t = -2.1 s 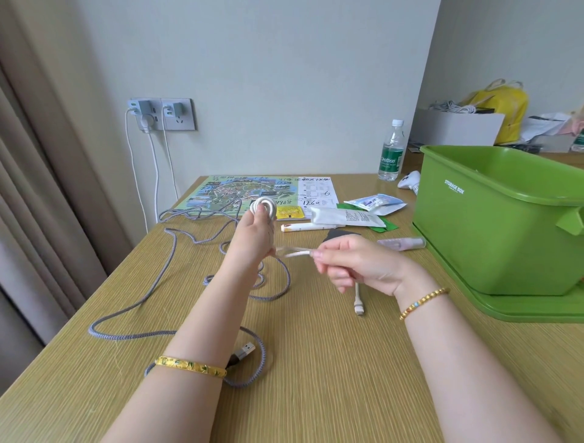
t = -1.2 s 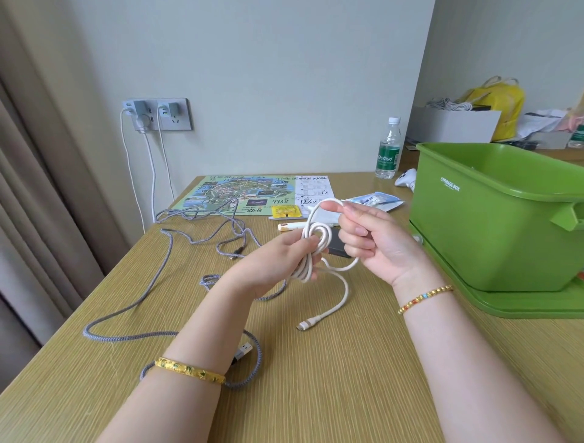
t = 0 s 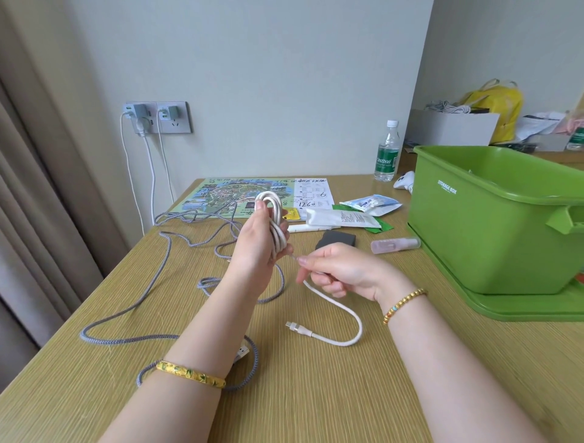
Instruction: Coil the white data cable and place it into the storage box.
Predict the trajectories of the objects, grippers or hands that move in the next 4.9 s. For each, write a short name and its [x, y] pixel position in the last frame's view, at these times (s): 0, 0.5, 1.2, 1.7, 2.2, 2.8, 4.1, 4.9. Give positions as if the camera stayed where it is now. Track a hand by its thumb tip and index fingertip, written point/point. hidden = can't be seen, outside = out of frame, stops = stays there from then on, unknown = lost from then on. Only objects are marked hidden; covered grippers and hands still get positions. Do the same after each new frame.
white data cable: [275, 222] [269, 225] [313, 255] [313, 244] [282, 224] [275, 229] [309, 245] [270, 221]
left hand: [260, 198]/[286, 210] [258, 205]/[276, 212] [330, 262]/[330, 260] [321, 235]/[324, 250] [278, 203]/[297, 207] [267, 212]/[282, 220] [313, 241]/[315, 255] [265, 203]/[282, 206]
right hand: [294, 260]/[296, 282] [330, 212]/[332, 231] [327, 218]/[319, 227] [319, 226]/[325, 238] [322, 226]/[321, 236] [296, 273]/[289, 284] [314, 231]/[321, 238] [326, 232]/[317, 239]

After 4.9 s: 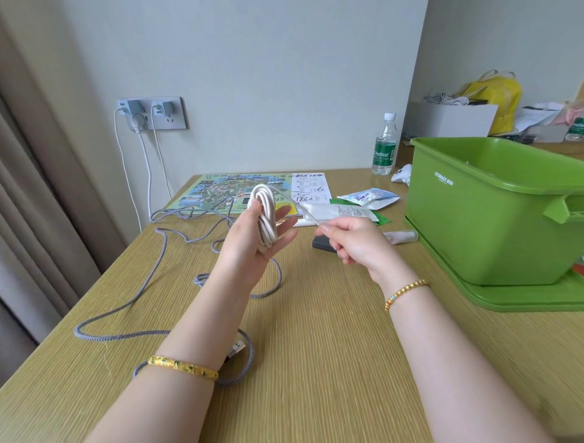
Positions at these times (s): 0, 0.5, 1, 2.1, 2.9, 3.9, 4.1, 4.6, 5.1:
white data cable: [266, 216] [298, 234] [282, 223] [320, 222] [290, 216] [312, 227] [309, 226] [310, 230] [296, 239]
left hand: [260, 198]/[277, 200] [306, 220]/[310, 236] [288, 215]/[297, 226] [316, 219]/[322, 210] [282, 219]/[288, 227] [309, 231]/[318, 216] [302, 226]/[300, 214] [323, 239]/[305, 232] [297, 218]/[310, 229]
right hand: [323, 226]/[313, 233] [319, 211]/[318, 209] [311, 224]/[314, 234] [324, 208]/[322, 223] [297, 224]/[298, 228] [321, 213]/[325, 222] [313, 221]/[307, 225] [307, 218]/[319, 233] [311, 222]/[311, 222]

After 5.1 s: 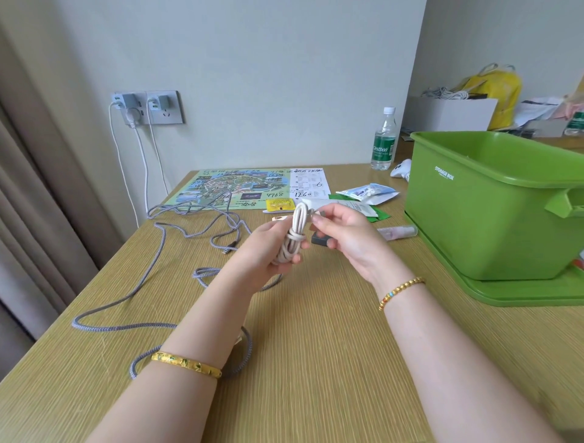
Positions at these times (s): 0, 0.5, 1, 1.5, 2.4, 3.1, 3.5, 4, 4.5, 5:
white data cable: [295, 235] [305, 228] [301, 234] [314, 230] [307, 215] [481, 165] [479, 168] stops
flat dark gray box: [320, 239] [320, 239] [320, 239] [320, 239] [320, 239] [320, 239] [320, 239] [342, 219] [348, 204] [527, 112]
small pink spray bottle: [395, 233] [395, 233] [395, 233] [395, 233] [395, 233] [395, 233] [395, 233] [377, 235] [371, 220] [538, 125]
left hand: [296, 214]/[310, 224] [300, 219]/[313, 226] [291, 226]/[300, 237] [315, 218]/[318, 229] [307, 216]/[309, 219] [369, 204]/[369, 204] [348, 222]/[337, 211] [330, 245]/[329, 233] [345, 220]/[326, 214] [496, 122]/[489, 124]
right hand: [310, 217]/[310, 217] [316, 206]/[317, 206] [300, 216]/[306, 219] [324, 199]/[319, 207] [305, 230]/[298, 220] [499, 158]/[523, 167] [475, 113]/[450, 114] [394, 244]/[384, 218] [372, 227]/[378, 229] [556, 115]/[553, 127]

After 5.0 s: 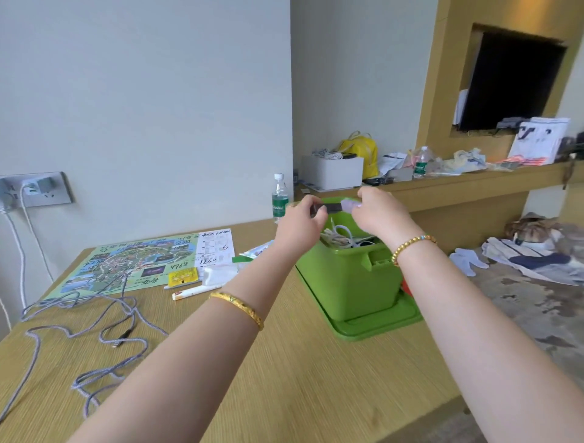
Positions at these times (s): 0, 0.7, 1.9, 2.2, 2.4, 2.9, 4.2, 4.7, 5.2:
flat dark gray box: [327, 208] [343, 239] stops
small pink spray bottle: [349, 206] hidden [375, 240] stops
thick white pen: [194, 291] [194, 291] [213, 293] [208, 272] [199, 259] [285, 200] hidden hidden hidden
long white packet: [222, 274] [222, 274] [232, 277] [234, 254] [237, 243] [322, 187] [337, 222] [356, 230] [356, 230]
left hand: [322, 206]/[322, 205] [300, 209]/[303, 213] [197, 295]/[198, 293] [194, 285]/[195, 287] [197, 273]/[200, 273] [289, 199]/[301, 195] [287, 222]/[294, 223] [213, 287]/[214, 274] [233, 280]/[247, 261]
right hand: [356, 200]/[359, 206] [345, 204]/[327, 200] [254, 283]/[249, 270] [271, 273]/[259, 257] [268, 268]/[260, 257] [352, 183]/[353, 198] [353, 233]/[354, 236] [258, 268]/[247, 253] [263, 282]/[254, 265]

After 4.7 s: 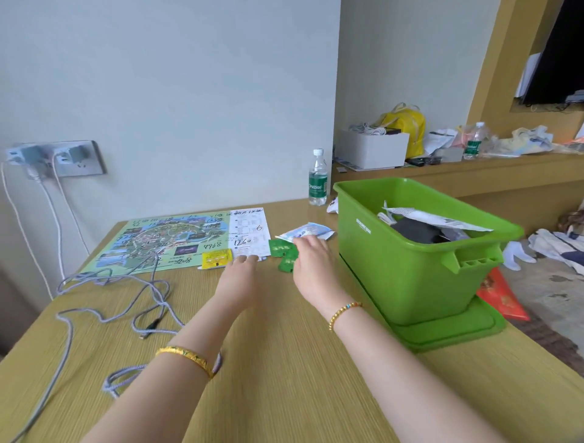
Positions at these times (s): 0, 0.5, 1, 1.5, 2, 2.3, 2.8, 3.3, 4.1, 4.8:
green tea bag sachet: [282, 248] [283, 245] [283, 263] [286, 290] [279, 315] [262, 304] [260, 290] [252, 278] [408, 214] [411, 232]
green tea bag sachet: [287, 264] [294, 266] [308, 274] [308, 288] [300, 295] [293, 300] [280, 308] [277, 303] [442, 225] [445, 233]
left hand: [253, 274]/[253, 258] [272, 266]/[286, 245] [280, 291]/[293, 266] [295, 301]/[285, 281] [265, 325]/[269, 306] [259, 317]/[262, 314] [248, 292]/[247, 296] [233, 269]/[235, 275] [408, 215]/[397, 230] [361, 206]/[366, 205]
right hand: [304, 256]/[292, 238] [304, 270]/[294, 250] [317, 282]/[311, 268] [296, 299]/[311, 274] [302, 308]/[308, 295] [296, 321]/[305, 296] [315, 321]/[306, 305] [303, 306]/[292, 301] [456, 211]/[447, 211] [449, 211]/[443, 211]

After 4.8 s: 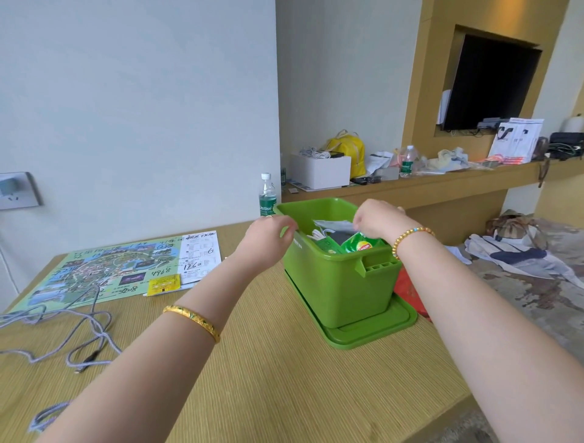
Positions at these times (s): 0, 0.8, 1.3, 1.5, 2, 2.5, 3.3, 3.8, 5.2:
blue wet wipe packet: [252, 253] [252, 253] [252, 253] [248, 250] [236, 267] [230, 297] [197, 300] [263, 191] [313, 225]
small white sachet: [267, 257] [267, 257] [267, 257] [268, 252] [267, 261] [280, 287] [232, 307] [313, 182] [342, 205]
left hand: [290, 224]/[296, 223] [212, 274]/[223, 255] [240, 266]/[244, 250] [240, 265]/[244, 263] [234, 290]/[239, 288] [242, 312]/[222, 310] [194, 304]/[188, 306] [239, 193]/[249, 200] [299, 222]/[292, 234]
right hand: [365, 224]/[362, 225] [259, 273]/[249, 260] [254, 272]/[257, 255] [256, 273]/[257, 265] [261, 288]/[256, 282] [239, 297]/[254, 280] [240, 305]/[243, 317] [329, 179]/[325, 187] [333, 223]/[307, 227]

